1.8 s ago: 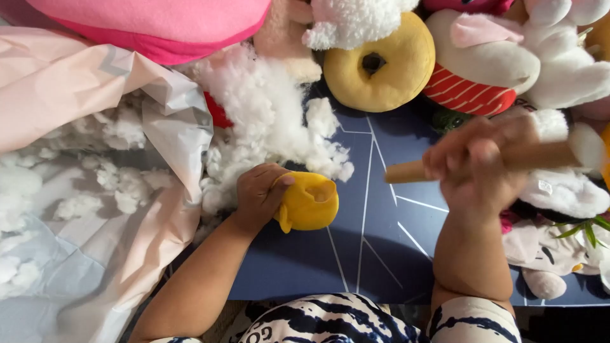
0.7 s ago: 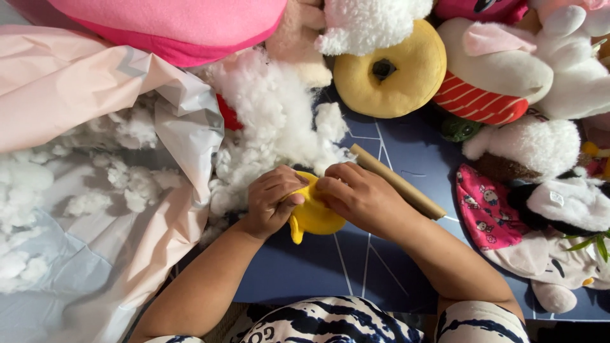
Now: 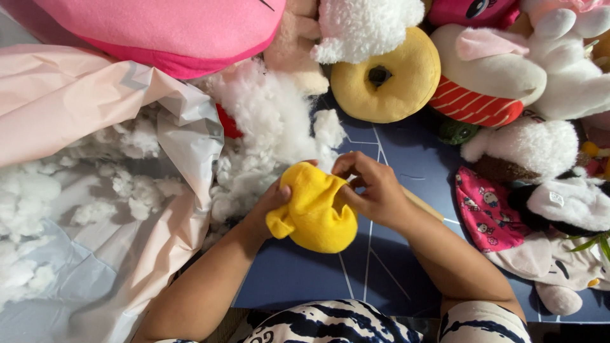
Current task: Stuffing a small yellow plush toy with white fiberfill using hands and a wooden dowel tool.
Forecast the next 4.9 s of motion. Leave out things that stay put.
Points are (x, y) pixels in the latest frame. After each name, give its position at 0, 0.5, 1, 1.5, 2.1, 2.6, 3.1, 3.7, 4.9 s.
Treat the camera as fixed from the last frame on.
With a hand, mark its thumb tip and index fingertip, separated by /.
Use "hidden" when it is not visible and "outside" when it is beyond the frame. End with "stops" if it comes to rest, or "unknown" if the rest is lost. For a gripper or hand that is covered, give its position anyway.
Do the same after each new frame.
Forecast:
small yellow plush toy: (316, 208) (298, 196) (302, 193) (301, 192) (307, 194) (307, 199) (303, 191) (315, 203) (323, 214)
white fiberfill clump: hidden hidden hidden hidden (354, 163) (330, 206) (322, 189) hidden (342, 190)
left hand: (287, 189)/(316, 159) (266, 170)/(290, 172) (271, 162)/(297, 169) (270, 163)/(291, 169) (283, 169)/(304, 159) (296, 173)/(302, 164) (289, 171)/(298, 159) (303, 194)/(303, 173) (311, 212)/(308, 182)
right hand: (340, 185)/(337, 169) (337, 190)/(329, 168) (329, 192)/(321, 166) (331, 190)/(324, 172) (371, 167)/(359, 152) (344, 212)/(328, 203) (323, 202)/(315, 175) (332, 183)/(331, 182) (344, 190)/(337, 175)

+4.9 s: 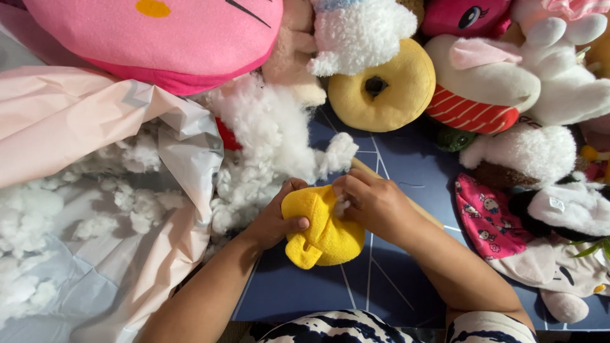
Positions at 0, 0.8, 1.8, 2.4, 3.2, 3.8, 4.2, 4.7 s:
small yellow plush toy: (322, 225) (322, 222) (332, 226) (336, 236) (333, 234) (333, 235) (331, 237) (335, 241)
white fiberfill clump: (340, 201) (344, 215) hidden hidden hidden hidden hidden hidden
left hand: (309, 223)/(307, 193) (306, 219)/(303, 190) (322, 233)/(323, 191) (329, 240)/(330, 206) (330, 239)/(328, 206) (326, 243)/(326, 201) (330, 247)/(331, 207) (335, 248)/(334, 208)
right hand: (342, 201)/(335, 186) (341, 206)/(337, 209) (343, 213)/(327, 191) (353, 217)/(336, 212) (345, 213)/(326, 206) (337, 211)/(321, 209) (325, 209)/(314, 203) (338, 217)/(317, 208)

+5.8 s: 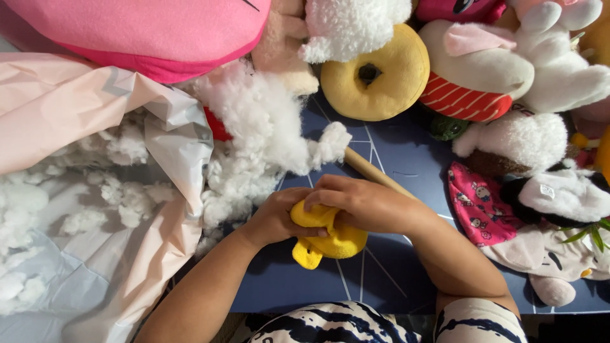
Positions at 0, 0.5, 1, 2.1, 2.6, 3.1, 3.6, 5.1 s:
small yellow plush toy: (328, 231) (327, 232) (321, 235) (327, 237) (327, 236) (326, 236) (327, 236) (303, 205)
left hand: (329, 234)/(327, 198) (326, 235)/(322, 198) (323, 234)/(320, 203) (324, 234)/(324, 202) (325, 233)/(321, 201) (328, 232)/(326, 197) (327, 232)/(325, 199) (290, 184)/(289, 177)
right hand: (336, 212)/(314, 207) (313, 209)/(306, 199) (307, 216)/(310, 213) (321, 204)/(296, 222) (310, 209)/(294, 210) (319, 208)/(298, 208) (337, 213)/(303, 207) (319, 239)/(312, 206)

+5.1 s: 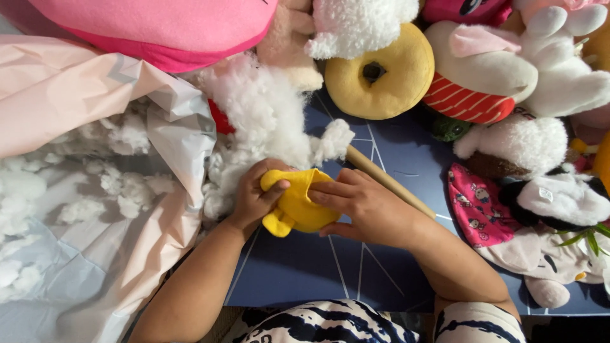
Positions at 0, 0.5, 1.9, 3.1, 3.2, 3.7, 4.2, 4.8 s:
small yellow plush toy: (303, 201) (302, 215) (299, 213) (292, 211) (293, 213) (295, 209) (296, 204) (295, 202)
left hand: (291, 179)/(290, 173) (305, 192)/(295, 189) (303, 192)/(297, 194) (288, 187)/(283, 188) (292, 189)/(285, 188) (293, 191)/(288, 190) (282, 183)/(282, 185) (276, 180)/(279, 183)
right hand: (319, 235)/(313, 202) (320, 244)/(322, 225) (308, 243)/(314, 228) (299, 247)/(303, 218) (295, 257)/(309, 230) (293, 236)/(308, 220) (301, 235)/(310, 208) (304, 234)/(303, 201)

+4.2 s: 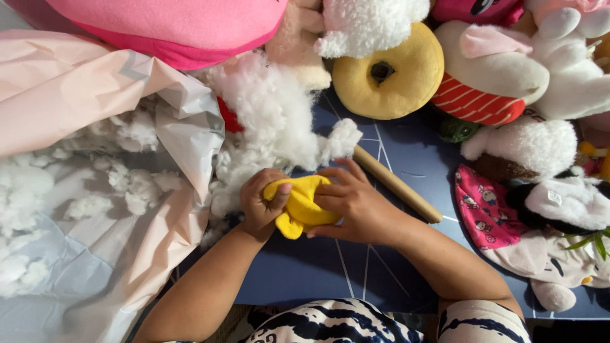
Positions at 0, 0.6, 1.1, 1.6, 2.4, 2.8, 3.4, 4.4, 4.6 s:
small yellow plush toy: (303, 203) (302, 201) (303, 210) (311, 180) (309, 190) (317, 202) (316, 206) stops
white fiberfill clump: hidden hidden hidden hidden hidden hidden (336, 143) (337, 162) (335, 165)
left hand: (289, 182)/(288, 184) (283, 179)/(286, 182) (303, 186)/(298, 186) (322, 201)/(292, 149) (302, 174)/(288, 178) (302, 183)/(303, 176) stops
right hand: (307, 234)/(317, 208) (311, 233)/(310, 201) (304, 252)/(314, 226) (318, 203)/(318, 151) (312, 203)/(314, 158) (346, 142)/(349, 114) (347, 158)/(339, 127) (338, 159)/(330, 143) (334, 161)/(328, 151)

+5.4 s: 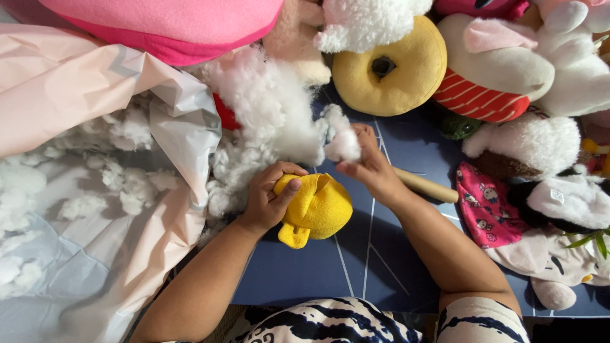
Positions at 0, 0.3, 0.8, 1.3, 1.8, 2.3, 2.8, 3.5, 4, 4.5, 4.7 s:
small yellow plush toy: (315, 207) (314, 210) (306, 220) (307, 219) (315, 212) (305, 225) (308, 217) (304, 213) (305, 224) stops
white fiberfill clump: (342, 144) (320, 171) (312, 208) (297, 211) (302, 206) (316, 212) (297, 211) (306, 192) (310, 206) hidden hidden
left hand: (298, 178)/(304, 174) (294, 172)/(299, 173) (299, 175)/(306, 184) (295, 170)/(302, 180) (294, 168)/(295, 185) (307, 178)/(305, 187) (298, 169)/(298, 184) (302, 170)/(301, 180) (312, 184)/(308, 193) (301, 178)/(301, 190) (306, 180)/(303, 191)
right hand: (337, 167)/(336, 146) (331, 173)/(326, 150) (317, 212)/(315, 206) (307, 212)/(310, 202) (318, 215)/(327, 186) (307, 222)/(317, 220) (305, 211)/(297, 208) (304, 219)/(311, 195) (302, 242)/(319, 215) (312, 213)/(309, 212) (312, 213)/(314, 206)

